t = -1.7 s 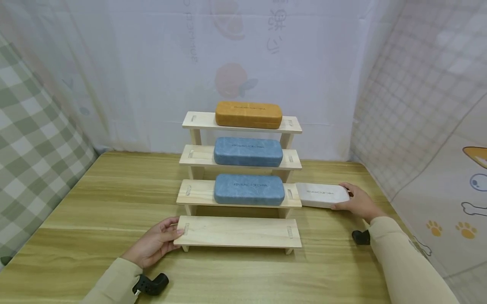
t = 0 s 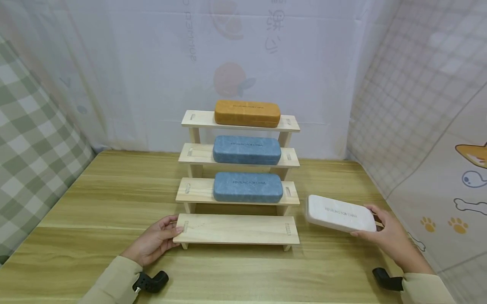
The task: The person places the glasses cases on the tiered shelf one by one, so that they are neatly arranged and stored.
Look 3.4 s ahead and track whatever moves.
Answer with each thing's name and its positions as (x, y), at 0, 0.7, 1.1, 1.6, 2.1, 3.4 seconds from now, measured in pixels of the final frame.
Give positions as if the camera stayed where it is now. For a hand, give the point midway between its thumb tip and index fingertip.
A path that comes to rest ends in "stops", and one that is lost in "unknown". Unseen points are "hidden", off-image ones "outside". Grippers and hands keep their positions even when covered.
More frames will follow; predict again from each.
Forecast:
white glasses case: (341, 215) (335, 231) (321, 235) (294, 232) (273, 230) (247, 226)
right hand: (363, 220) (359, 235) (344, 238) (317, 234) (295, 232) (270, 227)

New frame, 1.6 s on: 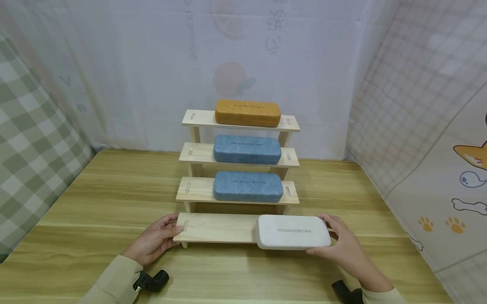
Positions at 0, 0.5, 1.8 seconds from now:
white glasses case: (294, 231) (273, 229) (247, 225)
right hand: (316, 233) (295, 231) (270, 226)

